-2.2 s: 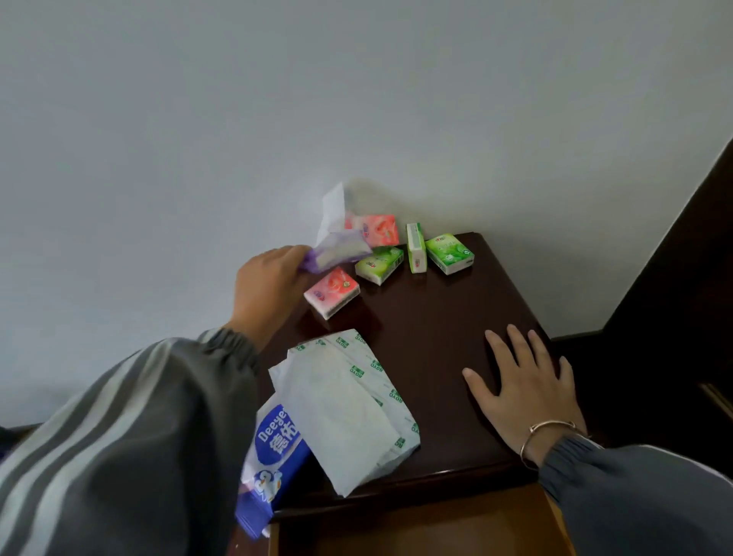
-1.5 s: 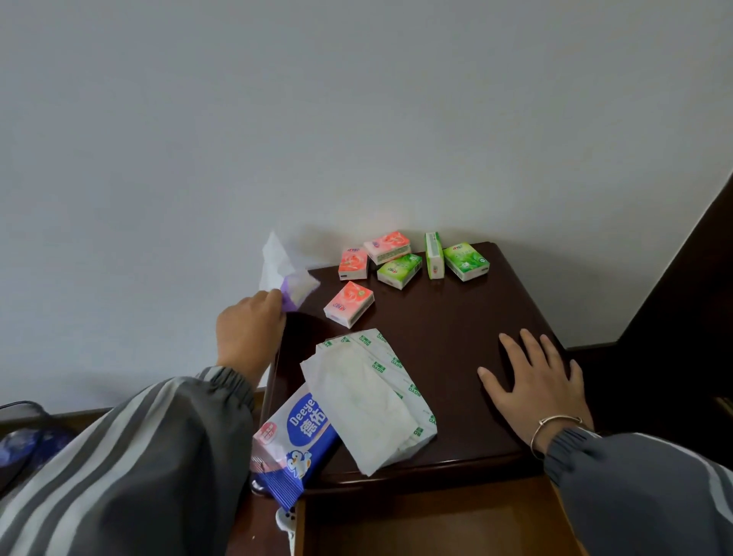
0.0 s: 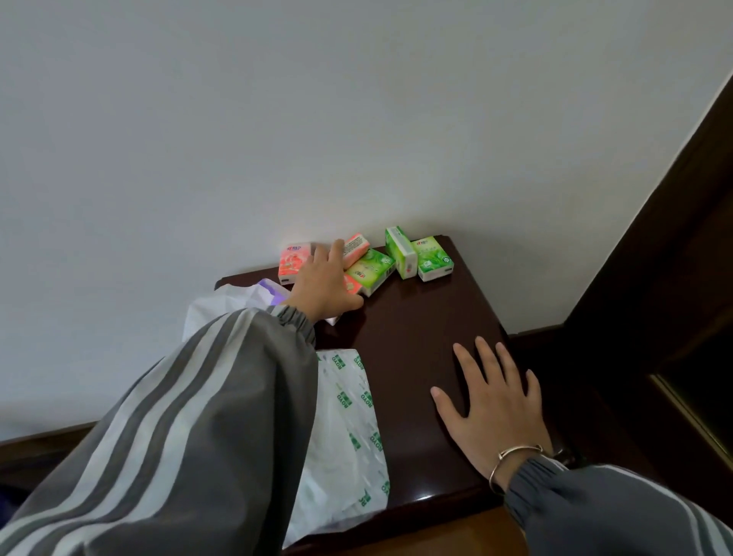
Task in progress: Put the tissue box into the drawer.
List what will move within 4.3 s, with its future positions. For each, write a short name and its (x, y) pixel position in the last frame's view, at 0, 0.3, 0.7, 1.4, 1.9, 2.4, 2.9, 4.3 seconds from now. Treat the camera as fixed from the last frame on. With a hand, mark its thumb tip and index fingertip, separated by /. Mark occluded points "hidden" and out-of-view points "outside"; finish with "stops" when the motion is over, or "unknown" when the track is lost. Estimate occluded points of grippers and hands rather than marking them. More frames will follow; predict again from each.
pink pocket tissue pack: (347, 289) (331, 300) (288, 333) (244, 385) (220, 407) outside outside outside
pink pocket tissue pack: (354, 248) (339, 253) (226, 277) (140, 342) (43, 403) hidden outside hidden
green pocket tissue pack: (371, 271) (384, 302) (384, 302) (384, 302) (366, 324) (490, 529) outside hidden
green pocket tissue pack: (401, 251) (401, 251) (401, 251) (378, 247) (365, 310) outside outside outside
left hand: (357, 298)/(340, 242) (342, 281)/(324, 244) (288, 290)/(265, 274) (247, 334)/(221, 312) (221, 348)/(194, 328) outside outside outside
right hand: (439, 389)/(457, 342) (438, 388)/(458, 343) (431, 355)/(453, 324) (383, 244)/(392, 228) (361, 313)/(378, 298) outside/(481, 529) outside outside

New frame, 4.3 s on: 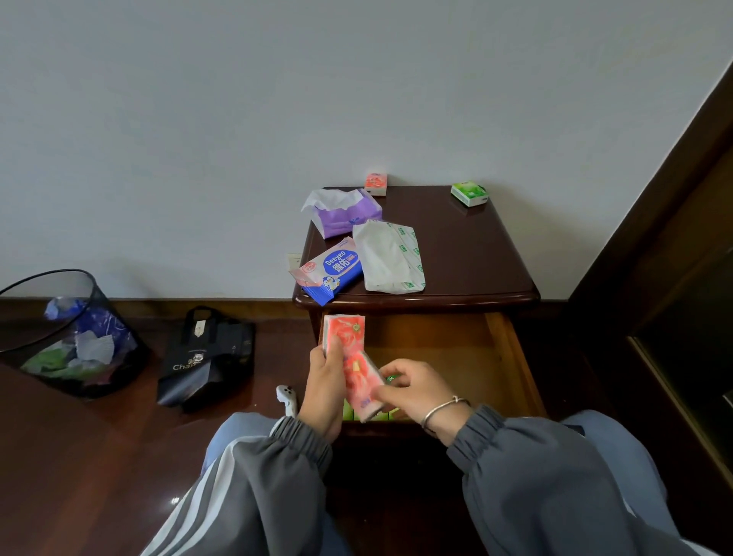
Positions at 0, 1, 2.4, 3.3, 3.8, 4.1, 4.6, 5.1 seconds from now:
pink pocket tissue pack: (363, 384) (454, 370) (438, 394) stops
pink pocket tissue pack: (344, 336) (452, 398) hidden hidden hidden hidden hidden hidden
pink pocket tissue pack: (376, 183) (376, 183) (376, 183) (432, 160) (472, 190) (448, 161) (416, 245) (432, 375)
green pocket tissue pack: (470, 194) (470, 194) (470, 194) (470, 194) (475, 203) (460, 164) (438, 220) (461, 349)
left hand: (335, 334)/(344, 348) (328, 364)/(313, 360) (347, 239)/(344, 223) (432, 171)/(424, 163) (459, 204)/(478, 177) (464, 173)/(448, 157) (435, 217)/(444, 226) (466, 346)/(479, 357)
right hand: (371, 390)/(374, 377) (459, 379)/(463, 366) (462, 245)/(482, 223) (448, 237)/(462, 228) (449, 237)/(462, 223) (447, 239)/(462, 222) (450, 219)/(440, 213) (460, 346)/(442, 325)

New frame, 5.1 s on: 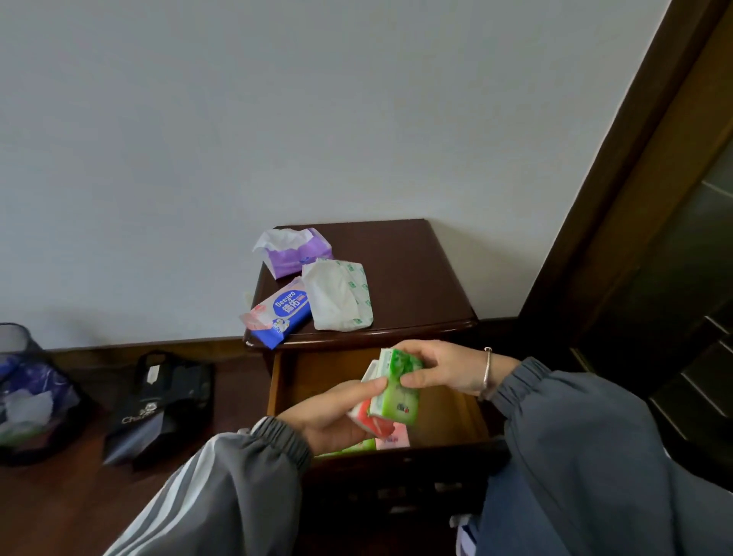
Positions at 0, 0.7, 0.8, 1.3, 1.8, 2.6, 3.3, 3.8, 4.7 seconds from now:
purple soft tissue pack: (297, 251) (297, 251) (297, 251) (297, 251) (297, 251) (297, 251) (297, 251) (297, 251) (303, 273)
white tissue pack with green logos: (338, 293) (338, 293) (338, 293) (338, 293) (338, 293) (338, 293) (351, 292) (310, 316) (215, 335)
blue and pink wet wipes pack: (279, 311) (279, 311) (279, 311) (279, 311) (279, 311) (279, 311) (307, 324) (311, 362) (238, 376)
pink pocket tissue pack: (370, 415) (428, 416) (434, 425) hidden hidden hidden hidden hidden hidden
green pocket tissue pack: (397, 386) (435, 388) (438, 394) (424, 417) (421, 424) stops
left hand: (398, 385)/(416, 392) (291, 418)/(269, 403) (290, 417)/(269, 402) (290, 418)/(270, 401) (290, 419)/(269, 401) (275, 337)/(259, 321) (308, 323)/(298, 326) (307, 319)/(307, 326) (199, 340)/(199, 331)
right hand: (399, 382)/(382, 362) (428, 382)/(433, 372) (431, 388)/(435, 379) (422, 419)/(421, 390) (421, 425)/(421, 395) (397, 330)/(399, 307) (367, 316)/(360, 306) (315, 353)/(317, 351) (307, 292)/(303, 281)

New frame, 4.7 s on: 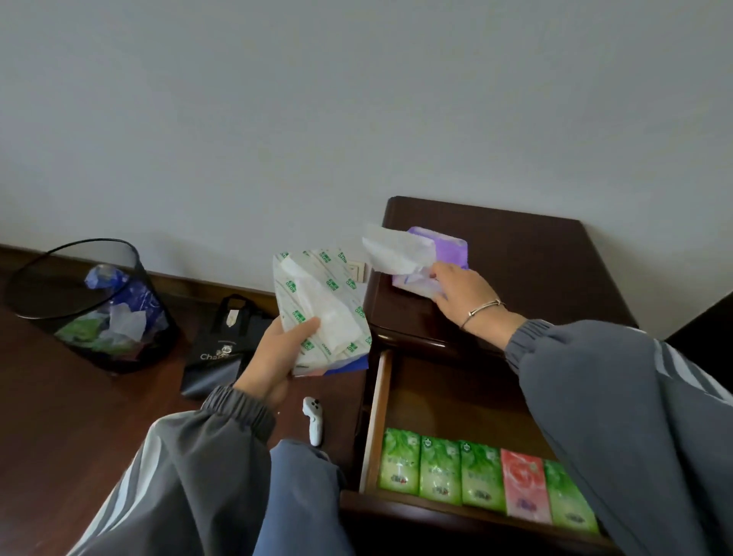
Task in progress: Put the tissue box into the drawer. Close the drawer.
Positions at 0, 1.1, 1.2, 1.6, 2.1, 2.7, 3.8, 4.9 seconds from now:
purple soft tissue pack: (428, 260) (434, 388) (427, 392) (446, 407) (446, 407) (446, 407) (446, 407) hidden
white tissue pack with green logos: (322, 310) (308, 371) (311, 376) (459, 419) (581, 455) (516, 410) (515, 418) hidden
blue and pink wet wipes pack: (344, 366) (348, 432) (350, 442) (473, 514) (601, 524) (533, 445) hidden hidden
wooden drawer: (481, 441) (481, 441) (481, 441) (481, 441) (481, 441) (481, 441) (495, 450) hidden
left hand: (316, 319)/(314, 307) (307, 384)/(306, 369) (310, 390)/(308, 371) (455, 438)/(457, 419) (461, 428)/(442, 408) (388, 438)/(375, 440) (411, 464)/(377, 409) (378, 358)/(396, 313)
right hand: (438, 286)/(433, 271) (453, 414)/(437, 395) (436, 430)/(427, 415) (474, 429)/(463, 424) (583, 488)/(570, 478) (521, 413)/(527, 416) (601, 532)/(597, 467) (575, 392)/(603, 345)

